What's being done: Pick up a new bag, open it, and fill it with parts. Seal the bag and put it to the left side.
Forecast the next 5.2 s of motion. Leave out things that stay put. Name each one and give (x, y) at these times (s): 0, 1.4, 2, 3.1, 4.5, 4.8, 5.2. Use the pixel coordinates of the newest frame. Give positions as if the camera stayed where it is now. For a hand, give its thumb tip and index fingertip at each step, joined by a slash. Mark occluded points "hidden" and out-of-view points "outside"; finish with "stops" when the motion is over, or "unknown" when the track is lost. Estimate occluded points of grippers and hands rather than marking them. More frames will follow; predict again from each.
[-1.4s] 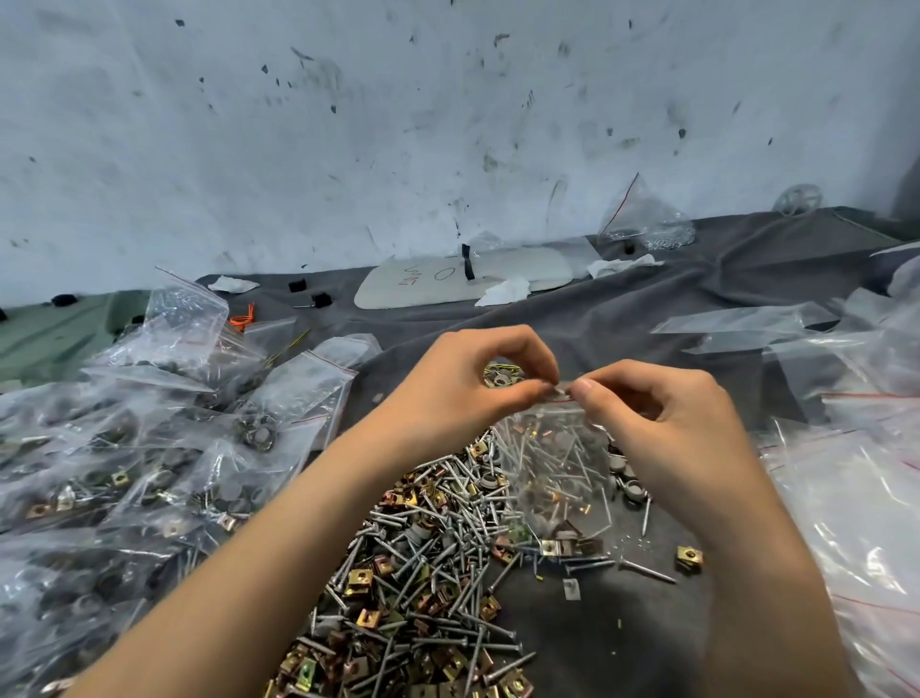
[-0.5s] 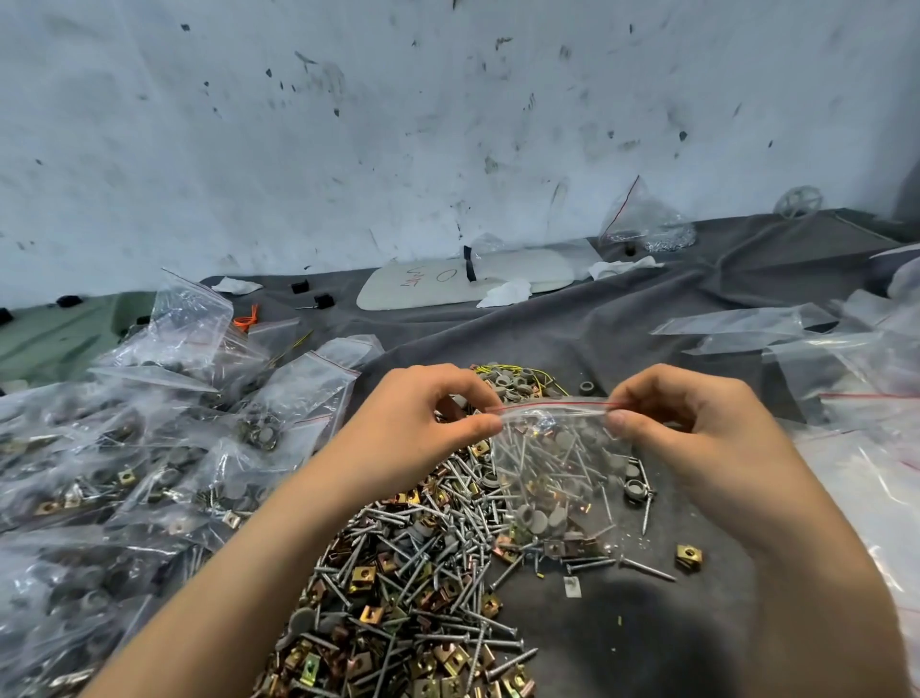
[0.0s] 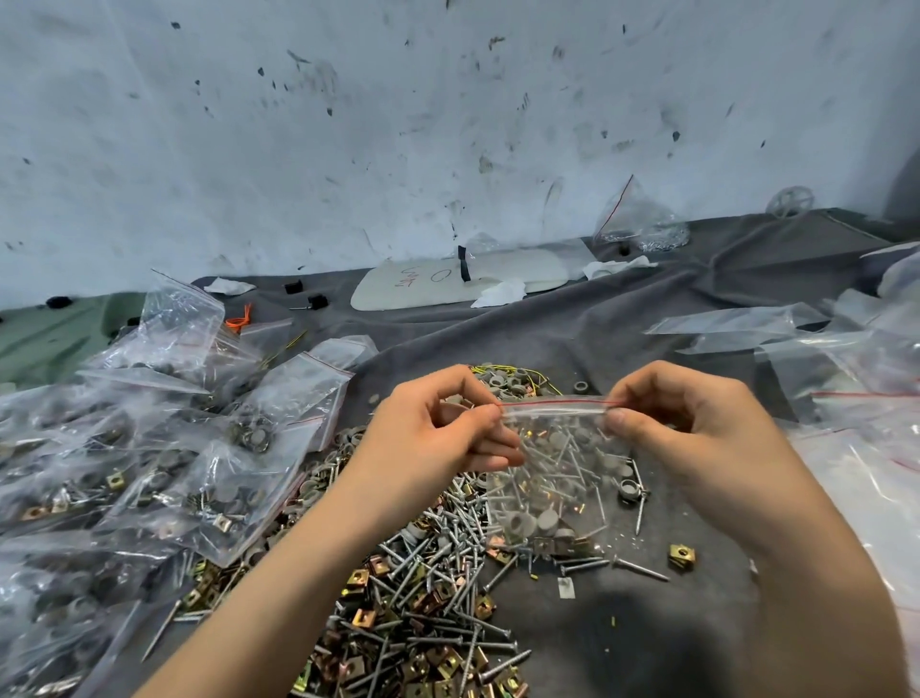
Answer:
clear zip bag with screws, clips and gray caps: (549, 479) (561, 508) (562, 511) (554, 503) (550, 509) (541, 498) (273, 394)
left hand: (491, 410)/(496, 422) (545, 433)/(543, 443) (555, 442)/(547, 451) (557, 444)/(541, 456) (547, 447)/(518, 475) (509, 455)/(499, 483) (168, 321)/(201, 332)
right hand: (598, 417)/(604, 418) (535, 448)/(547, 450) (538, 449)/(559, 453) (539, 452)/(553, 444) (560, 456)/(586, 457) (587, 443)/(593, 435) (625, 406)/(617, 395)

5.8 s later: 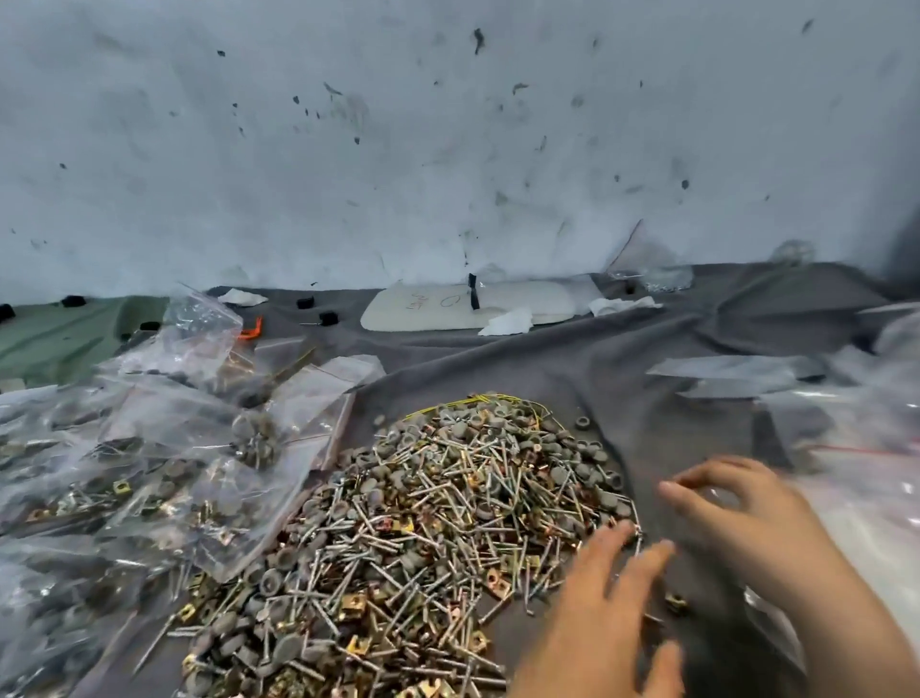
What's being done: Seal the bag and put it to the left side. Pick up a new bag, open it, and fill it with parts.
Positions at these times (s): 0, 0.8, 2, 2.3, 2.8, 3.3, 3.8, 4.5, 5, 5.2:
clear zip bag with red seal: hidden (820, 436) (635, 530) (643, 523) (641, 476) (589, 493) (627, 668) (638, 659) (640, 661) (634, 655)
brass clip nut: (676, 603) (676, 603) (676, 603) (676, 603) (671, 576) (667, 553) (663, 534) (642, 508) (624, 502) (608, 494)
left hand: (687, 628)/(684, 522) (700, 623)/(685, 539) (665, 503)/(668, 543) (641, 496)/(633, 532) (689, 542)/(667, 532) (472, 483)/(486, 485) (608, 559)/(639, 554) (640, 522)/(647, 501) (626, 513)/(622, 496) (612, 507)/(608, 493)
right hand: (649, 491)/(662, 502) (830, 414)/(885, 374) (622, 542)/(641, 555) (658, 517)/(669, 543) (660, 468)/(675, 506) (659, 627)/(673, 600) (657, 535)/(658, 526) (643, 503)/(637, 490) (622, 508)/(621, 486) (603, 502)/(610, 484)

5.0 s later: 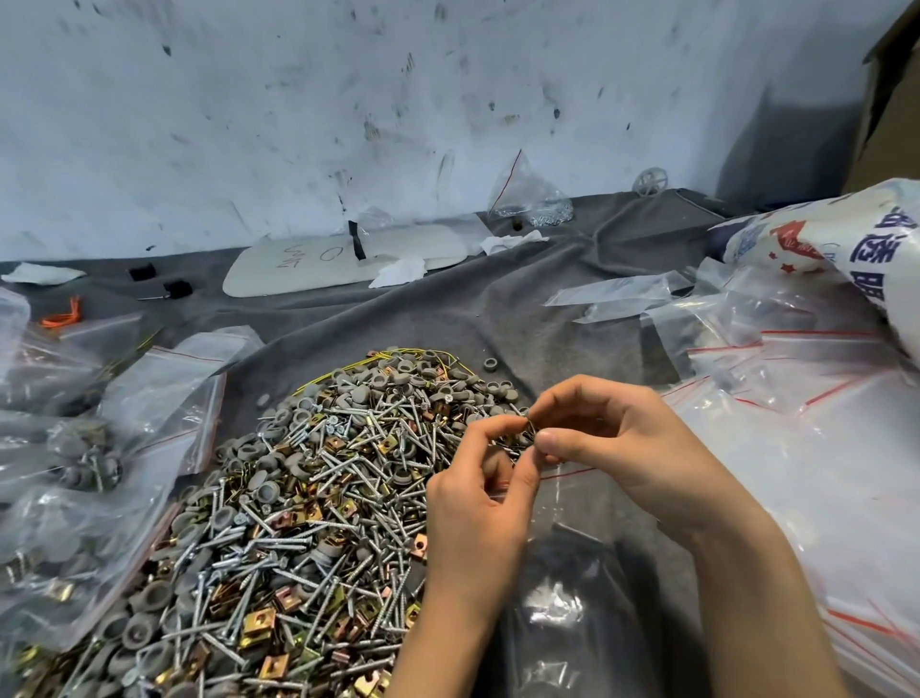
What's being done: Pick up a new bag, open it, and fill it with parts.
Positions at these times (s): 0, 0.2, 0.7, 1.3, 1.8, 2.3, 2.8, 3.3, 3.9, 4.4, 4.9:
clear zip bag with red seal: (568, 590) (561, 586) (552, 589) (549, 596) (546, 607) (547, 607) (555, 606) (558, 606) stops
brass clip nut: (533, 436) (516, 432) (494, 419) (505, 422) (506, 437) (503, 437) (506, 422) (508, 424) (514, 427) (509, 421) (510, 433)
left hand: (537, 448)/(532, 431) (523, 445)/(518, 432) (502, 430)/(494, 418) (516, 431)/(501, 424) (509, 447)/(504, 433) (510, 447)/(504, 438) (500, 425)/(507, 418) (512, 423)/(514, 426) (516, 438)/(518, 420) (511, 425)/(509, 435) (504, 431)/(508, 433)
right hand: (533, 444)/(529, 422) (514, 441)/(519, 423) (498, 424)/(498, 412) (508, 436)/(501, 416) (513, 454)/(497, 429) (507, 455)/(499, 430) (518, 436)/(500, 401) (518, 446)/(502, 409) (519, 450)/(507, 420) (511, 441)/(501, 414) (512, 434)/(501, 421)

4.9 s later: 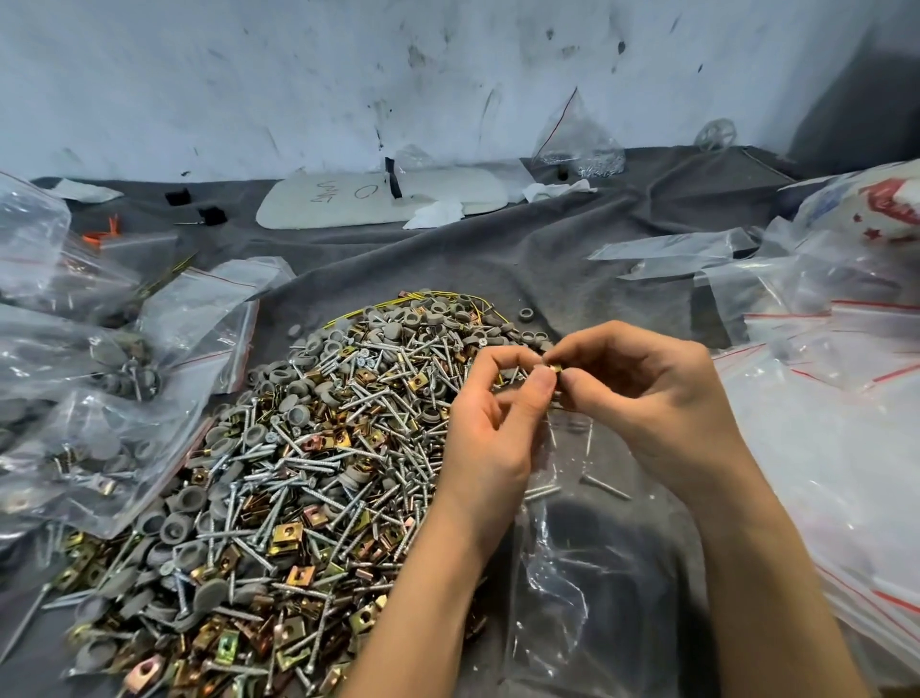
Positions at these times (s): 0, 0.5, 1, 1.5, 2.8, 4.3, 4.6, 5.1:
clear zip bag with red seal: (592, 547) (592, 552) (589, 557) (583, 556) (589, 555) (608, 583) (628, 582) (622, 552)
brass clip nut: (555, 374) (563, 383) (563, 390) (564, 395) (570, 395) (590, 421) (600, 414) (589, 410)
left hand: (547, 373)/(550, 376) (560, 375)/(561, 391) (554, 374)/(563, 403) (558, 378)/(560, 410) (561, 394)/(564, 388) (590, 435)/(588, 407) (591, 415)/(598, 408) (598, 414)/(582, 399)
right hand: (556, 376)/(547, 360) (562, 386)/(560, 378) (565, 398)/(558, 390) (564, 405)/(557, 394) (567, 405)/(563, 391) (595, 440)/(595, 429) (596, 432)/(604, 421) (596, 423)/(580, 414)

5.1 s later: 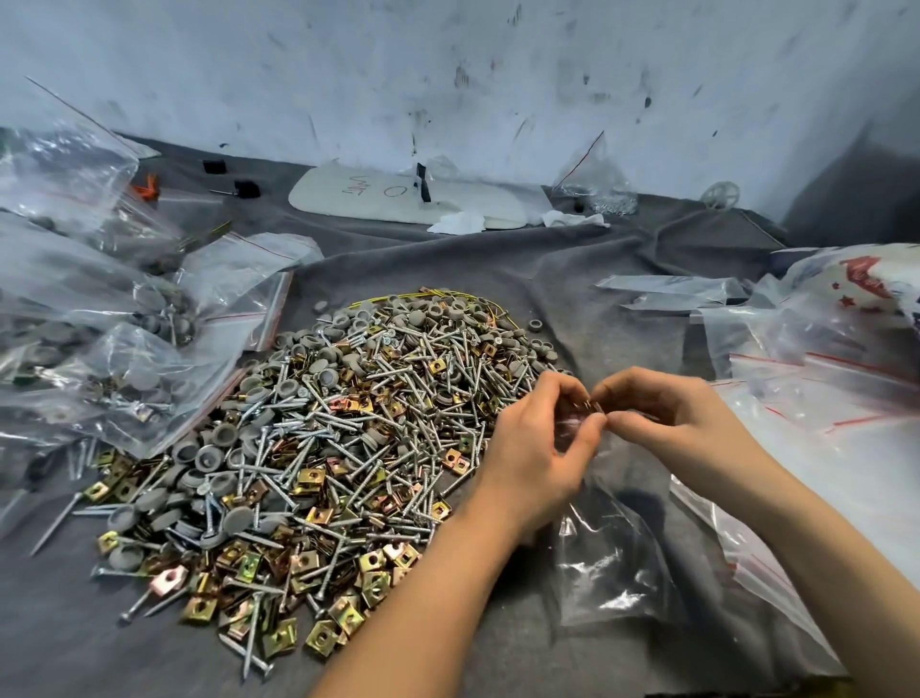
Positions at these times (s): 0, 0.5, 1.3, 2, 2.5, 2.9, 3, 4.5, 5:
clear zip bag with red seal: (607, 533) (664, 527) (653, 564) (617, 553) (620, 576) (629, 573) (629, 573) (592, 577) (601, 550)
brass clip nut: (592, 407) (611, 402) (624, 418) (610, 420) (617, 445) (614, 445) (612, 447) hidden (570, 434)
left hand: (601, 411)/(586, 398) (595, 409)/(608, 399) (611, 427)/(631, 428) (609, 434)/(627, 430) (614, 460)/(620, 448) (604, 457)/(613, 439) (601, 460)/(609, 439) (607, 445)/(591, 434) (566, 434)/(583, 438)
right hand: (596, 421)/(586, 409) (606, 418)/(614, 388) (624, 430)/(610, 403) (614, 430)/(601, 418) (629, 463)/(610, 446) (626, 468)/(607, 443) (622, 469)/(611, 445) (607, 472)/(585, 423) (624, 429)/(607, 407)

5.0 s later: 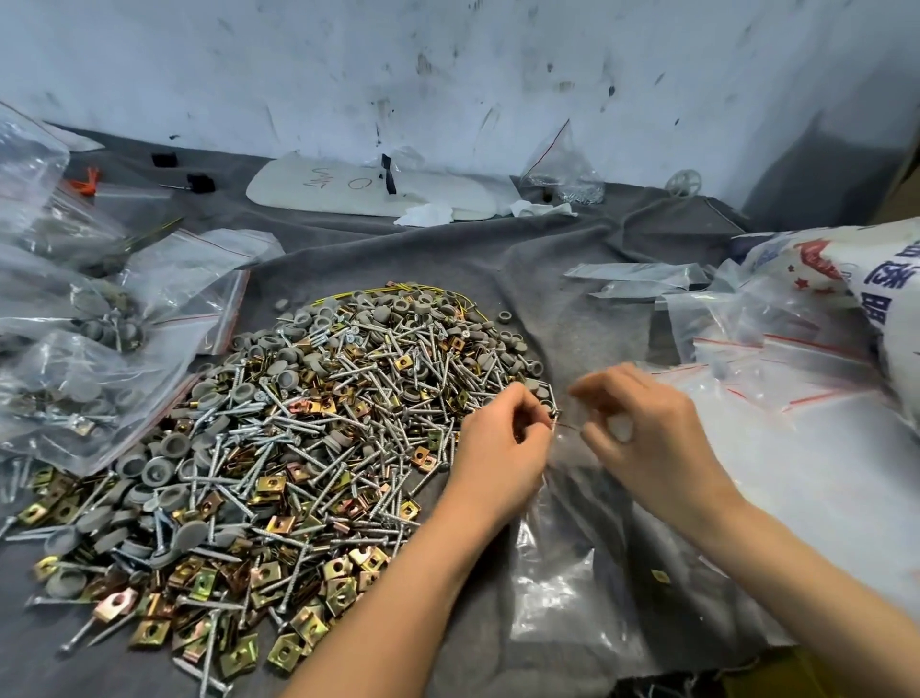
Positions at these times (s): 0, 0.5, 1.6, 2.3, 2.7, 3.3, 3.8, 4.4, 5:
clear zip bag with red seal: (572, 540) (575, 545) (561, 528) (597, 468) (549, 461) (516, 465) (526, 449) (500, 433) (517, 458)
silver screw: hidden hidden hidden (565, 357) (524, 519) (481, 543) (495, 528) (470, 513) (484, 528)
silver screw: hidden hidden hidden (569, 428) (569, 428) (532, 413) (502, 402) (470, 526) (479, 542)
left hand: (535, 426)/(551, 429) (540, 436)/(559, 443) (540, 414)/(543, 424) (538, 389)/(543, 410) (493, 379)/(509, 383) (470, 379)/(480, 376) (471, 370)/(485, 365) (451, 354)/(463, 352) (481, 376)/(489, 368)
right hand: (591, 418)/(575, 397) (645, 483)/(628, 494) (537, 393)/(543, 380) (568, 340)/(561, 334) (560, 333)/(551, 335) (546, 400)/(553, 389) (511, 324)/(514, 330) (538, 460)/(543, 449) (500, 328)/(510, 325)

